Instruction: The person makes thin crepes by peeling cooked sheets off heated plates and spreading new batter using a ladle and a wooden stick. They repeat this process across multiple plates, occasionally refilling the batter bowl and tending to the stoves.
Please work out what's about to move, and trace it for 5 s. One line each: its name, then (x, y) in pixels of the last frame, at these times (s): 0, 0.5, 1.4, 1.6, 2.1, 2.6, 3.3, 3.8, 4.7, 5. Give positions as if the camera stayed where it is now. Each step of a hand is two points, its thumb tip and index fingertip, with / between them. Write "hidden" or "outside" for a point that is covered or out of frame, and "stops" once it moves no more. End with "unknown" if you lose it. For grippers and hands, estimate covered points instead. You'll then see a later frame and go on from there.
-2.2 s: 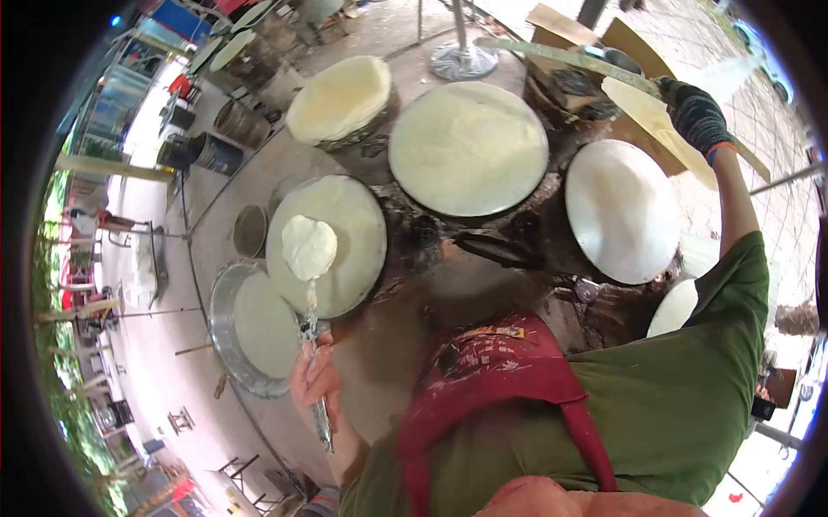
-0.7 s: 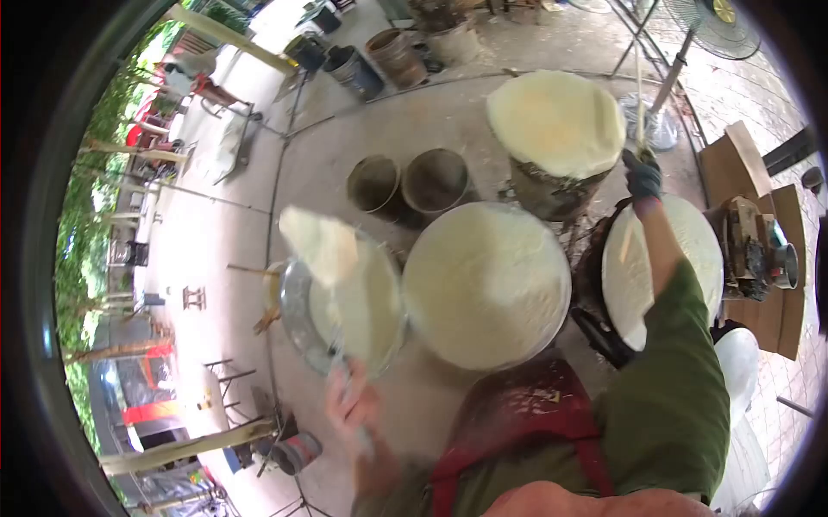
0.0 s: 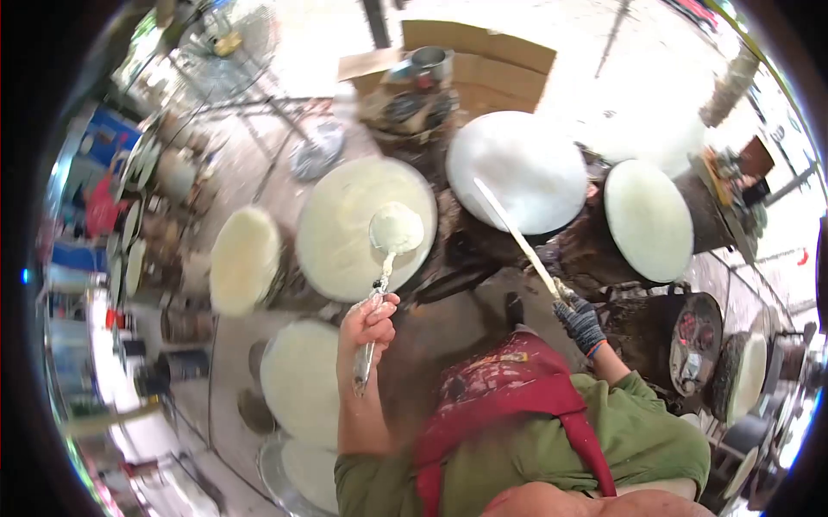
metal ladle: (386, 274) (557, 140) (418, 168) (420, 189) (443, 192) (451, 209) (460, 178) (504, 231) (412, 260) (460, 256)
long flat wooden stick: (533, 258) (579, 174) (564, 163) (534, 161) (552, 137) (533, 156) (528, 145) (563, 197) (548, 197) (542, 221)
left hand: (376, 297)/(395, 298) (563, 146)/(564, 153) (442, 201)/(444, 205) (440, 221)/(441, 225) (473, 218)/(474, 221) (476, 230)/(480, 236) (468, 205)/(459, 209) (495, 268)/(488, 268) (437, 297)/(439, 295) (486, 290)/(489, 290)
right hand: (558, 304)/(560, 286) (593, 208)/(595, 207) (570, 187)/(567, 190) (561, 180)/(560, 186) (575, 162)/(574, 169) (566, 162)/(568, 169) (567, 155)/(565, 159) (583, 228)/(569, 229) (558, 231)/(560, 239) (569, 242)/(572, 243)

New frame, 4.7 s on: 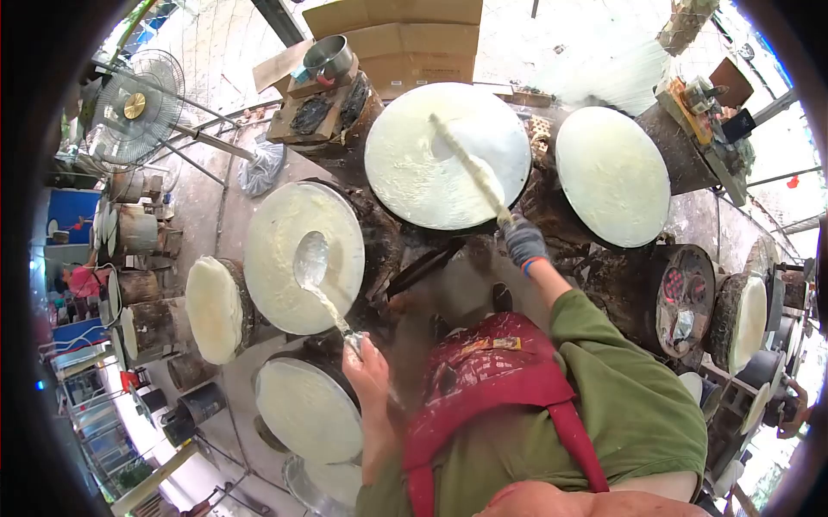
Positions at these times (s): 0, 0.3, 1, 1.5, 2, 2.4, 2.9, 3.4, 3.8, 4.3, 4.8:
metal ladle: (333, 310) (372, 304) (389, 294) (388, 291) (411, 285) (404, 216) (432, 182) (421, 219) (393, 319) (319, 444) (289, 442)
long flat wooden stick: (481, 181) (481, 209) (503, 108) (538, 169) (522, 166) (513, 152) (485, 213) (508, 197) (500, 201) (388, 302) (381, 221)
left hand: (365, 341)/(369, 336) (407, 334)/(412, 330) (428, 325)/(432, 324) (426, 320)/(431, 319) (447, 312)/(453, 311) (426, 239)/(433, 246) (439, 193)/(441, 196) (413, 255)/(427, 254) (399, 346)/(419, 344) (335, 464)/(347, 462) (300, 461)/(309, 458)
right hand: (499, 220)/(505, 226) (517, 227)/(521, 226) (515, 117)/(523, 119) (540, 193)/(539, 191) (547, 187)/(545, 200) (539, 178)/(537, 181) (510, 240)/(507, 241) (516, 230)/(514, 226) (532, 239)/(527, 227) (433, 338)/(431, 315) (425, 245)/(423, 221)

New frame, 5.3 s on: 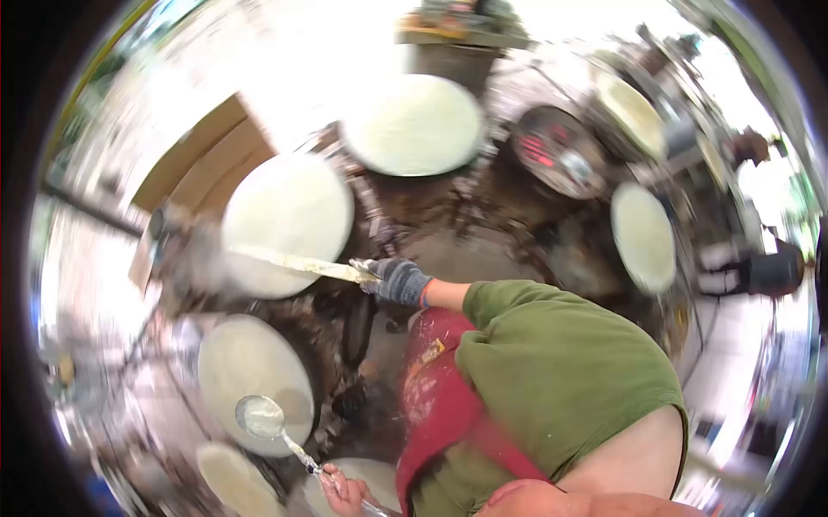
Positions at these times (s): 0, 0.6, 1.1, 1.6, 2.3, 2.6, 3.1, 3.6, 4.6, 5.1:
metal ladle: (298, 451) (515, 329) (652, 275) (669, 252) (637, 238) (613, 227) (593, 254) (601, 307) outside outside
long flat wooden stick: (323, 269) (661, 317) (687, 260) (684, 255) (711, 222) (726, 176) (671, 101) (640, 131) (512, 467) (549, 493)
thin cooked crepe: (643, 237) (643, 237) (643, 237) (643, 237) (662, 234) (675, 203) (659, 91) (632, 114) stops
left hand: (314, 479)/(328, 469) (497, 364)/(513, 367) (650, 303)/(657, 304) (672, 271)/(675, 275) (636, 258)/(644, 262) (611, 246)/(621, 252) (599, 274)/(604, 272) (605, 316)/(604, 305) outside outside
right hand: (364, 284)/(360, 264) (644, 337)/(655, 333) (673, 275)/(685, 275) (674, 270)/(675, 270) (700, 242)/(702, 238) (719, 190)/(721, 185) (685, 109)/(682, 101) (654, 142)/(652, 133) (554, 459)/(543, 453) (583, 477)/(572, 477)

